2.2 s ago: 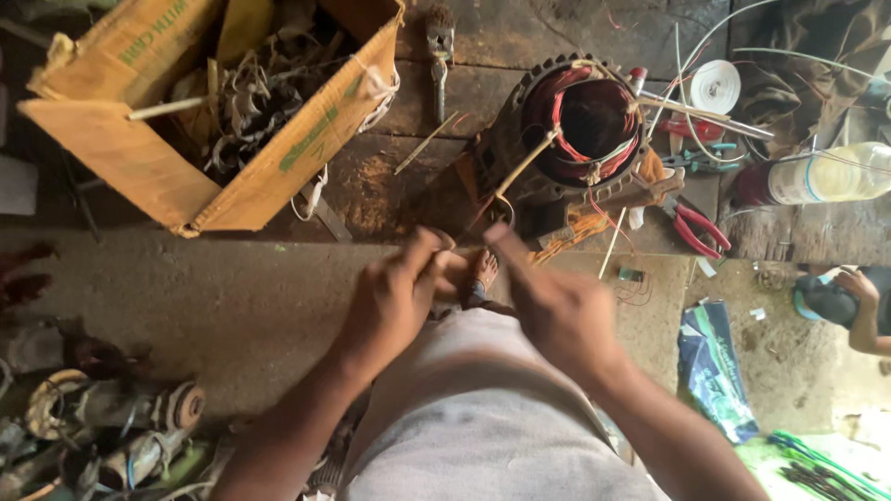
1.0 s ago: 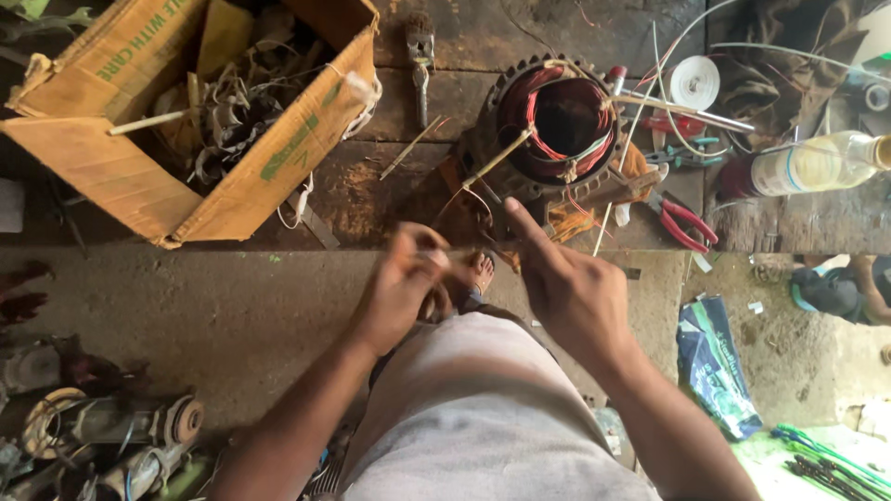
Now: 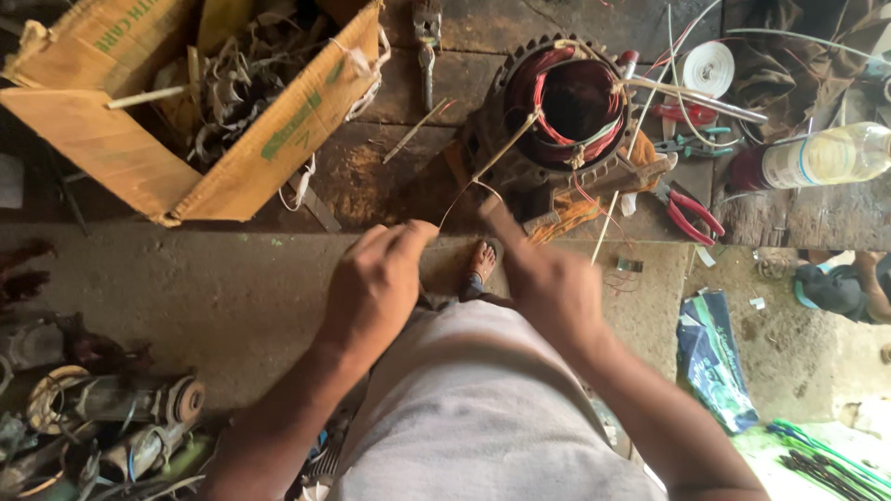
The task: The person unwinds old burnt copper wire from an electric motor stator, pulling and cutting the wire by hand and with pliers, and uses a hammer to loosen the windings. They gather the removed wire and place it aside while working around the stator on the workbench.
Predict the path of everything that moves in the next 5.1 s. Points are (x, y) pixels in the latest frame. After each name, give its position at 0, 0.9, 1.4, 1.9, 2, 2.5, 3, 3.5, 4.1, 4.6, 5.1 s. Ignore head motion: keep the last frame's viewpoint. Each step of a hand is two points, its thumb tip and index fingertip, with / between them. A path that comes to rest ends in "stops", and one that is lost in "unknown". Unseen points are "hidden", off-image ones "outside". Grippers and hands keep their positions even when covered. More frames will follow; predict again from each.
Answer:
flat metal scraping blade: (480, 202) (463, 208) (481, 198) (465, 224) (502, 187) (463, 204) (450, 223) (465, 196) (450, 214) (482, 199) (452, 208)
left hand: (408, 243)/(423, 226) (412, 247)/(423, 228) (423, 242)/(424, 234) (441, 241)/(443, 238) (438, 234)/(440, 230) (410, 243)/(419, 225) (424, 243)/(428, 239) (398, 238)/(414, 217) (403, 243)/(414, 230) (416, 234)/(423, 226) (409, 242)/(423, 223)
right hand: (506, 260)/(489, 213) (494, 251)/(479, 201) (500, 256)/(486, 208) (499, 268)/(486, 216) (521, 251)/(513, 198) (489, 252)/(475, 199) (485, 269)/(473, 215) (490, 256)/(471, 203) (490, 258)/(477, 222) (509, 254)/(491, 203) (487, 261)/(463, 197)

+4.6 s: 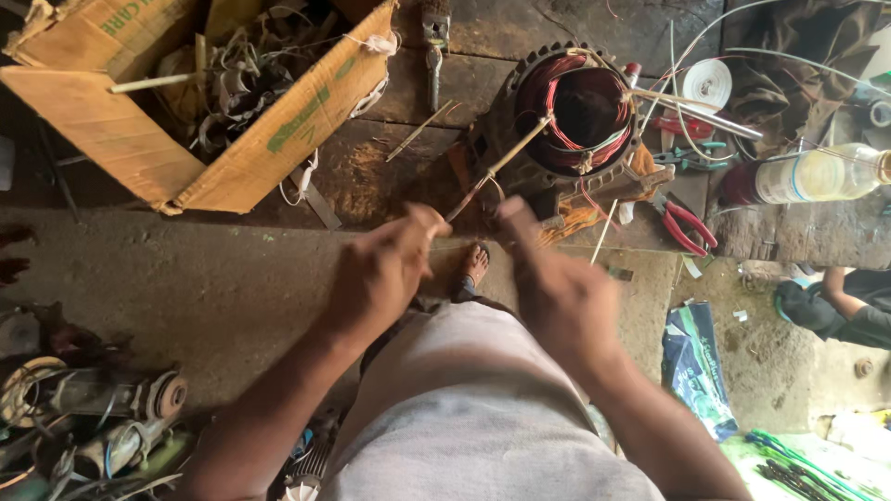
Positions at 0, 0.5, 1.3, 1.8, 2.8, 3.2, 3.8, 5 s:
motor stator with copper windings: (568, 118) (568, 118) (568, 118) (568, 118) (568, 118) (568, 118) (567, 117) (572, 91)
flat metal scraping blade: (497, 206) (466, 214) (466, 195) (468, 215) (480, 185) (520, 209) (632, 179) (712, 75)
sleeved copper lead wire: (493, 171) (488, 178) (487, 175) (500, 183) (489, 174) (474, 159) (530, 10) (530, 10)
sleeved copper lead wire: (677, 104) (677, 104) (677, 104) (677, 104) (677, 104) (677, 104) (677, 104) (600, 138)
left hand: (428, 238)/(435, 230) (422, 246)/(437, 228) (417, 241)/(434, 228) (439, 239)/(438, 217) (428, 237)/(427, 231) (399, 190)/(389, 173) (567, 220)/(537, 173) (543, 130)/(532, 106)
right hand: (521, 261)/(507, 210) (498, 267)/(480, 203) (502, 247)/(486, 193) (507, 275)/(499, 211) (481, 255)/(475, 197) (530, 277)/(537, 226) (653, 178)/(649, 157) (689, 93)/(657, 84)

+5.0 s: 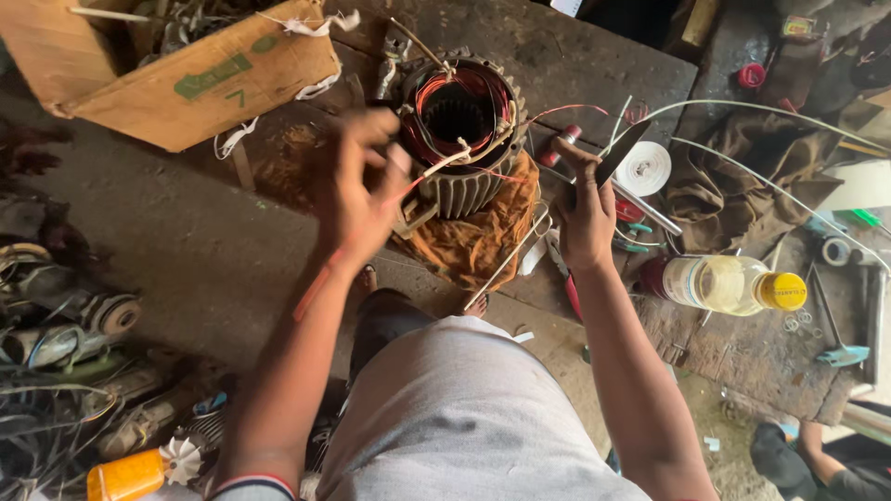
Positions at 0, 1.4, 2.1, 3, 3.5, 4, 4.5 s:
flat metal scraping blade: (617, 156) (530, 290) (444, 332) (459, 241) (418, 257) (415, 276) (455, 228)
sleeved copper lead wire: (434, 168) (480, 180) (464, 204) (435, 203) stops
left hand: (400, 149)/(387, 122) (469, 225)/(478, 222) (444, 241)/(451, 237) (399, 281)/(398, 280) (392, 283)/(393, 274) (375, 295)/(386, 266) (407, 290)/(405, 274)
right hand: (591, 167)/(566, 150) (514, 262)/(511, 262) (448, 319)/(444, 284) (455, 258)/(460, 251) (448, 262)/(455, 252) (443, 269)/(443, 252) (458, 265)/(459, 251)

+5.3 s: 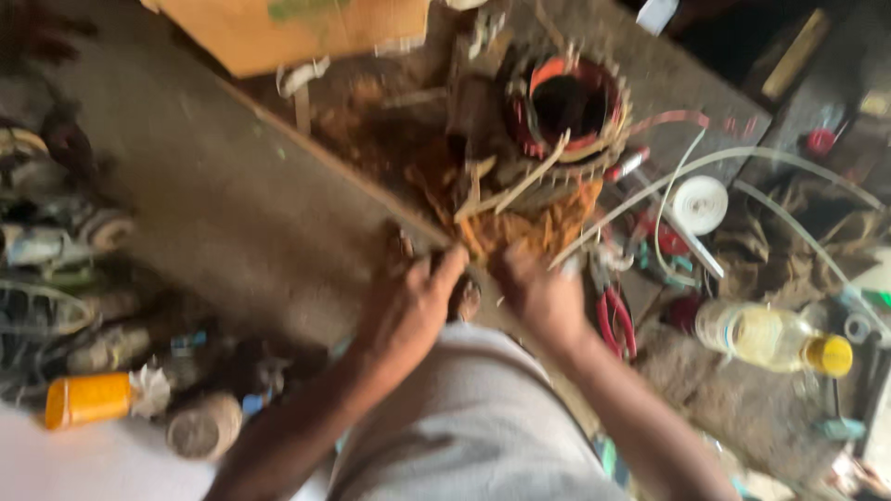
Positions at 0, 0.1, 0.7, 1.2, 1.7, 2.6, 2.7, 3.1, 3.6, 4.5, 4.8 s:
flat metal scraping blade: (490, 262) (472, 261) (485, 260) (475, 258) (473, 261) (482, 254) (499, 219) (466, 257) (524, 197) (459, 254) (479, 246)
sleeved copper lead wire: (512, 195) (516, 196) (507, 192) (513, 193) (499, 192) (500, 189) (496, 185) (499, 191) (497, 180) (499, 187) (494, 188)
left hand: (443, 262)/(453, 252) (453, 267)/(458, 256) (428, 258)/(444, 243) (454, 265)/(457, 262) (437, 260)/(449, 243) (434, 254)/(441, 240) (432, 256)/(440, 240) (430, 266)/(442, 248) (437, 251)/(443, 249) (440, 265)/(443, 249) (422, 258)/(438, 248)
right hand: (501, 259)/(503, 258) (499, 274)/(501, 266) (489, 264)/(497, 257) (498, 267)/(501, 257) (493, 262)/(498, 248) (495, 249)/(506, 240) (487, 247)/(501, 241) (484, 259)/(495, 248) (512, 245)/(520, 241) (476, 260)/(485, 251) (497, 248)/(506, 244)

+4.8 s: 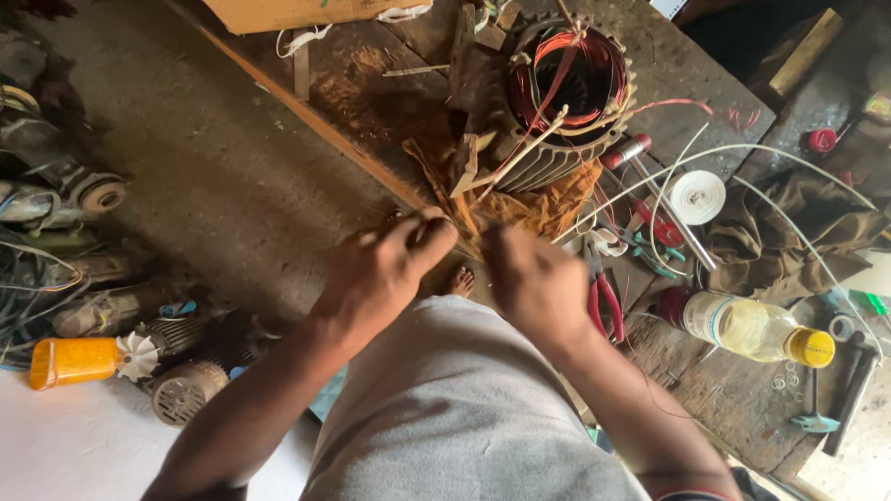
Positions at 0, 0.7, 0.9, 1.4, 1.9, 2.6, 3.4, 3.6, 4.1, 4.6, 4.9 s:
flat metal scraping blade: (484, 230) (496, 203) (488, 227) (477, 224) (489, 205) (566, 227) (521, 273) (523, 263) (550, 204) (492, 212) (507, 194)
sleeved copper lead wire: (504, 171) (513, 171) (504, 168) (505, 169) (506, 167) (535, 147) (536, 174) (539, 172) (526, 162) (500, 163) (501, 160)
left hand: (426, 238)/(443, 229) (452, 245)/(452, 232) (437, 238)/(444, 227) (432, 236)/(438, 224) (433, 244)/(440, 240) (478, 133)/(543, 137) (488, 207)/(518, 192) (518, 218)/(520, 206) (465, 228)/(479, 217) (441, 234)/(445, 226) (446, 239)/(440, 236)
right hand: (502, 233)/(512, 229) (496, 239)/(503, 229) (504, 227)/(512, 221) (475, 240)/(490, 224) (488, 234)/(499, 229) (547, 238)/(557, 213) (494, 263)/(509, 244) (500, 257)/(518, 238) (535, 220)/(557, 204) (482, 232)/(490, 212) (483, 230)/(493, 212)

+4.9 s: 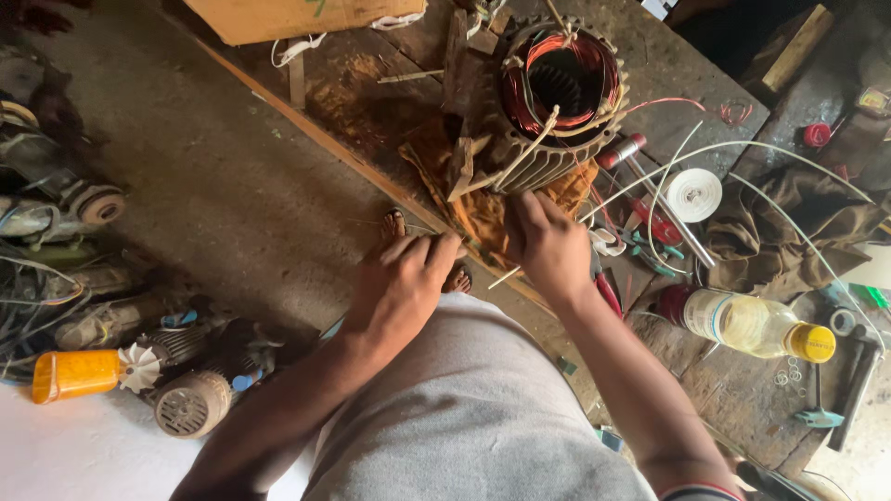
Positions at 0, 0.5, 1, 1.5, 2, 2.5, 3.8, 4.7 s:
flat metal scraping blade: (511, 203) (476, 233) (451, 225) (505, 220) (497, 208) (495, 199) (461, 235) (464, 229)
left hand: (453, 250)/(447, 247) (426, 257)/(444, 225) (434, 242)/(448, 222) (438, 240)/(445, 224) (415, 236)/(437, 216) (419, 245)/(434, 224) (443, 236)/(440, 217) (418, 234)/(424, 225)
right hand: (488, 240)/(498, 221) (495, 237)/(502, 214) (481, 232)/(491, 219) (498, 233)/(500, 224) (477, 241)/(494, 227) (476, 237)/(487, 218) (476, 245)/(481, 238) (468, 233)/(479, 224)

